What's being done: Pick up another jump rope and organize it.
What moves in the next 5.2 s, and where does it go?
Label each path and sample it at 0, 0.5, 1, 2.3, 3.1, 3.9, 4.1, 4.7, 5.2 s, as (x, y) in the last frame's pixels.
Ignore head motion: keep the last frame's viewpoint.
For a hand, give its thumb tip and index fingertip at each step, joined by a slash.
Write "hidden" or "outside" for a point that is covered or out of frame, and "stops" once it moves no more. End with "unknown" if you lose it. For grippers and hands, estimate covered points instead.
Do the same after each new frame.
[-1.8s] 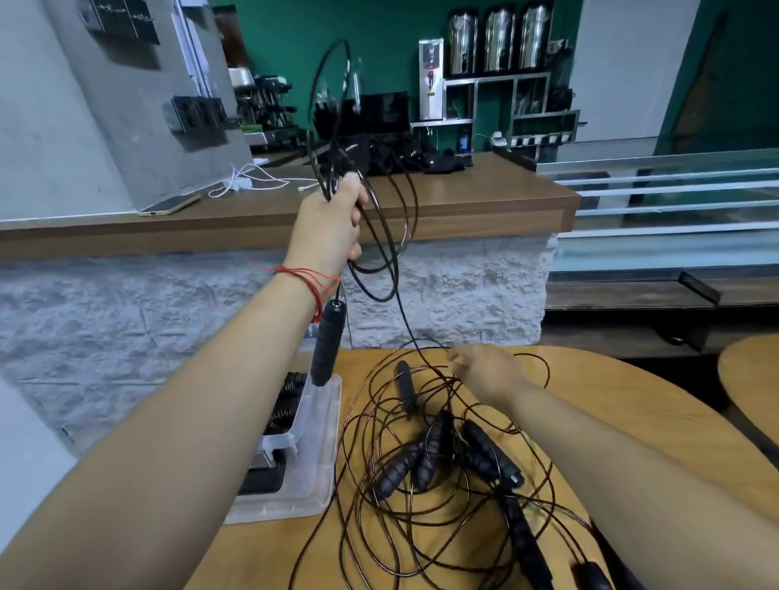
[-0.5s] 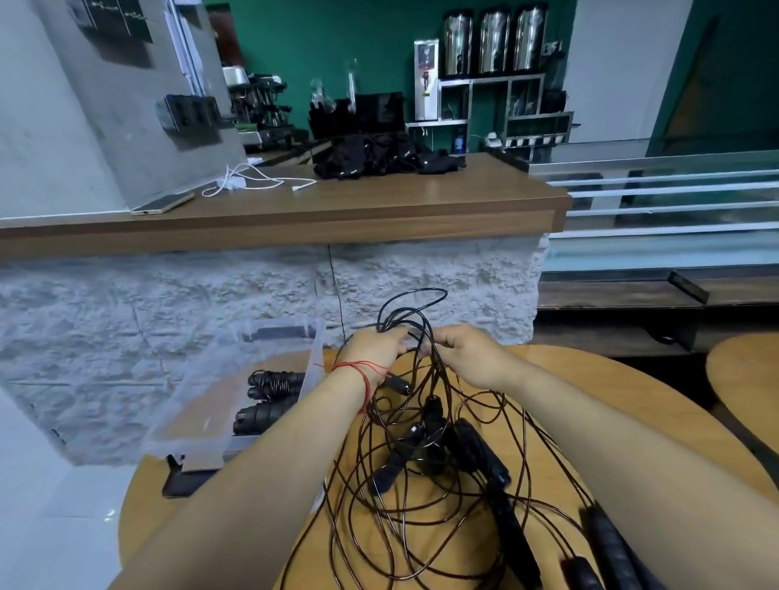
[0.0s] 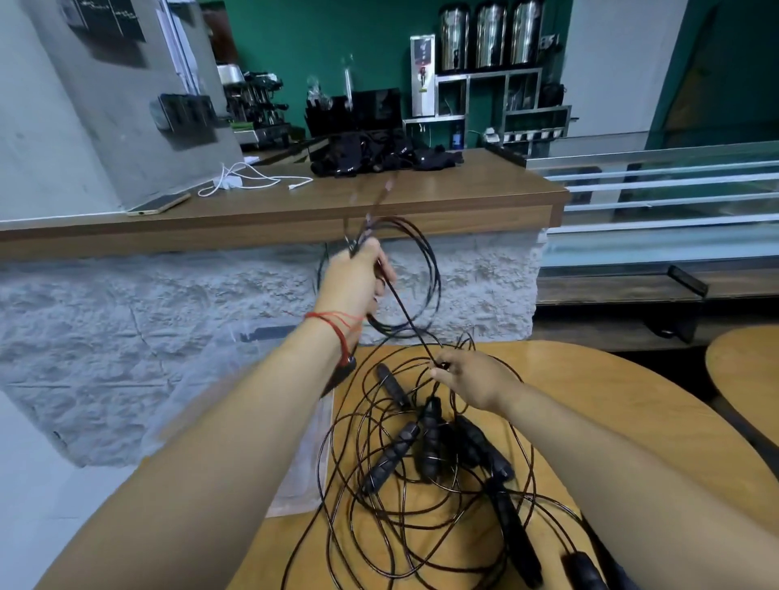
black jump rope with foam handles: (392, 292) (357, 245) (420, 371) (406, 360) (404, 325) (435, 333) (427, 362) (505, 417) (517, 414)
left hand: (373, 243)/(388, 265) (330, 164)/(336, 185) (419, 349)/(416, 366) (413, 340)/(415, 357) (392, 268)/(404, 285) (395, 267)/(393, 296) (384, 283)/(399, 308) (404, 291)/(422, 305) (423, 293)/(407, 314)
right hand: (432, 367)/(431, 363) (451, 382)/(452, 386) (437, 373)/(441, 377) (437, 379)/(442, 372) (438, 394)/(442, 364) (462, 348)/(482, 329) (428, 401)/(438, 368) (495, 376)/(481, 396) (498, 368)/(492, 379)

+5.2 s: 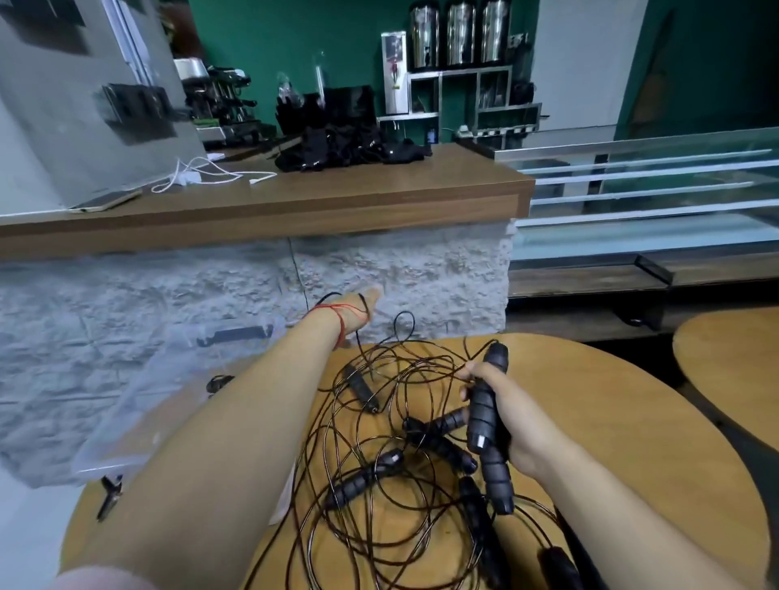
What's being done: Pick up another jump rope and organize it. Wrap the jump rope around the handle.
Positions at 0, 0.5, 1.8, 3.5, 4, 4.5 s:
black jump rope with foam handles: (484, 414) (478, 407) (416, 372) (366, 374) (339, 364) (336, 323)
left hand: (387, 291)/(372, 314) (346, 343)/(346, 346) (421, 403)/(398, 365) unknown
right hand: (462, 366)/(457, 378) (462, 362)/(449, 356) (410, 358)/(402, 337) (400, 349)/(407, 370) (385, 370)/(394, 390) (434, 327)/(451, 343)

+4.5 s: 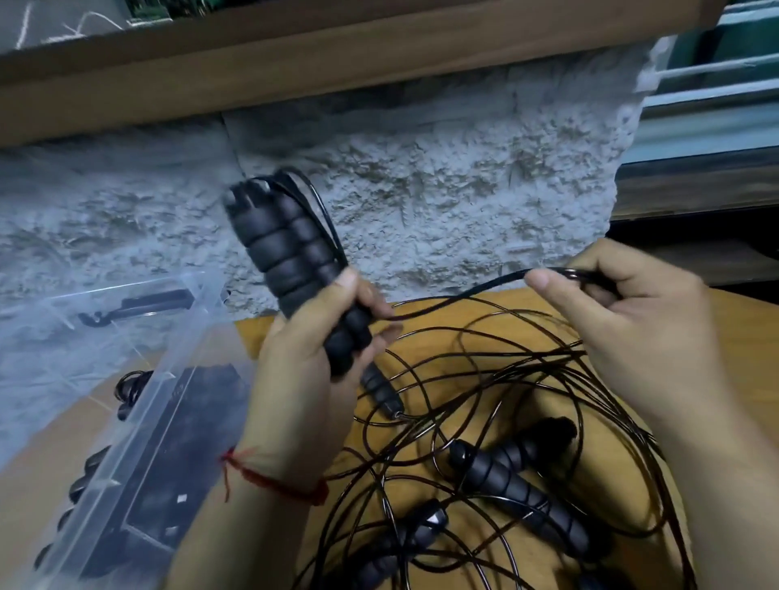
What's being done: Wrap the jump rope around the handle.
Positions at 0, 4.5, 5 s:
right hand: (532, 274)/(565, 307) outside outside

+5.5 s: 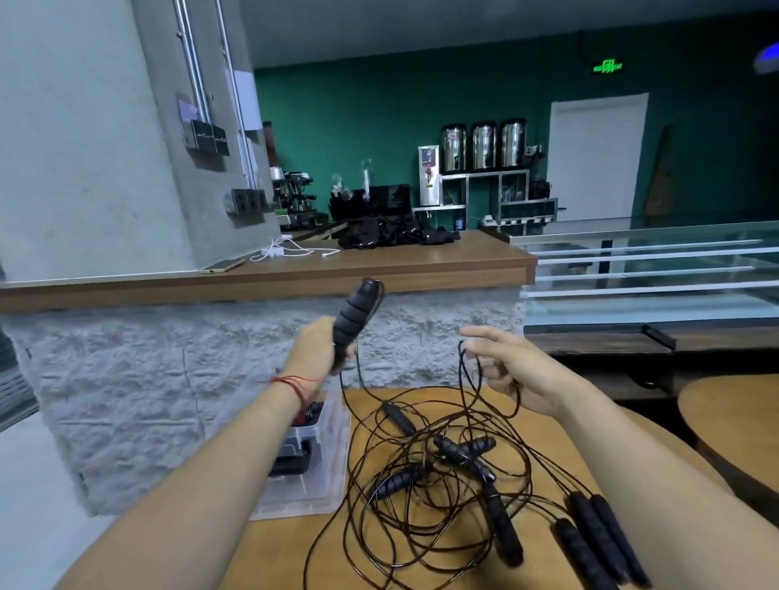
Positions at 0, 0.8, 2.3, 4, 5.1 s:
black jump rope with foam handles: (353, 322) (385, 343) (435, 393) (402, 390) (398, 387)
left hand: (350, 332)/(355, 342) (368, 356)/(378, 366) (426, 386)/(426, 390) (389, 395)/(393, 393) (390, 392)/(411, 400)
right hand: (466, 350)/(460, 334) (449, 367)/(433, 337) (424, 375)/(435, 375) (408, 403)/(397, 404) (406, 394)/(404, 403)

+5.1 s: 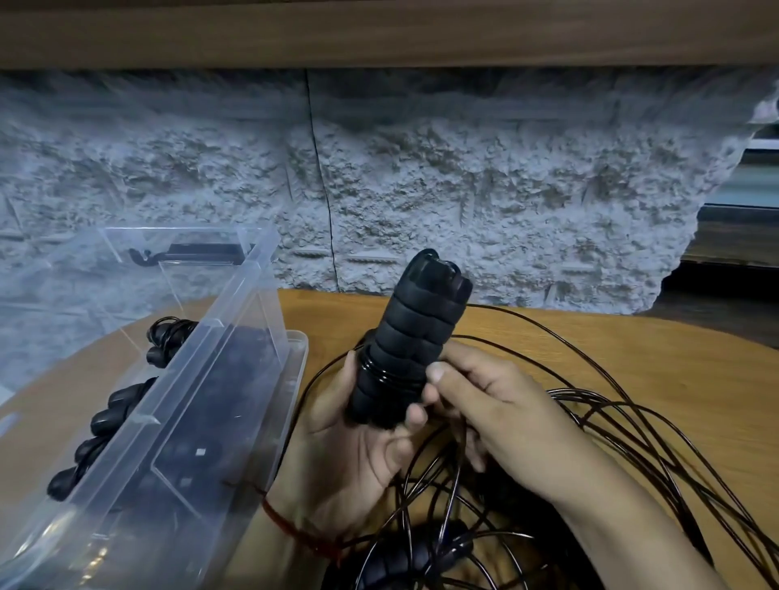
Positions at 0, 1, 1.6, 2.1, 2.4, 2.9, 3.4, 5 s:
black jump rope with foam handles: (408, 341) (439, 333) (449, 349) (455, 332) (412, 329) (483, 333) (472, 377) (423, 403)
left hand: (382, 359)/(437, 368) (428, 383)/(390, 329) (385, 338)/(462, 376) (444, 371)/(439, 354) (418, 371)/(377, 333) (410, 379)/(397, 338) (414, 384)/(470, 396) unknown
right hand: (428, 367)/(419, 392) (439, 343)/(429, 372) (450, 342)/(442, 395) (439, 363)/(438, 372) (431, 344)/(413, 362) (467, 325)/(442, 355) (440, 406)/(408, 365) (410, 458)/(424, 453)

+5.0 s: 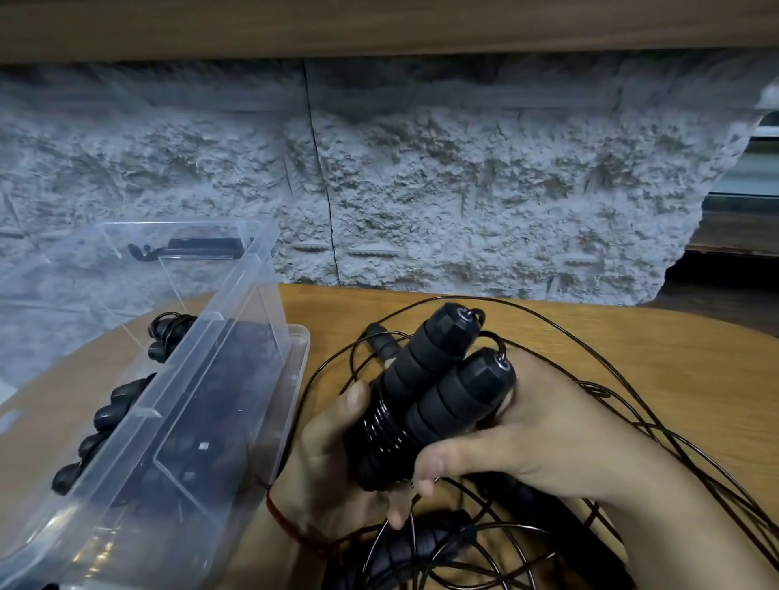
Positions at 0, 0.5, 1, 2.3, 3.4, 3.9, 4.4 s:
black jump rope with foam handles: (426, 395) (429, 360) (356, 333) (419, 354) (491, 426) (391, 359) (365, 341)
right hand: (413, 451)/(427, 446) (427, 398)/(427, 355) (501, 322)/(484, 339) (427, 377)/(454, 388) (474, 394)/(494, 400) (448, 370)/(459, 400) (430, 374)/(439, 370)

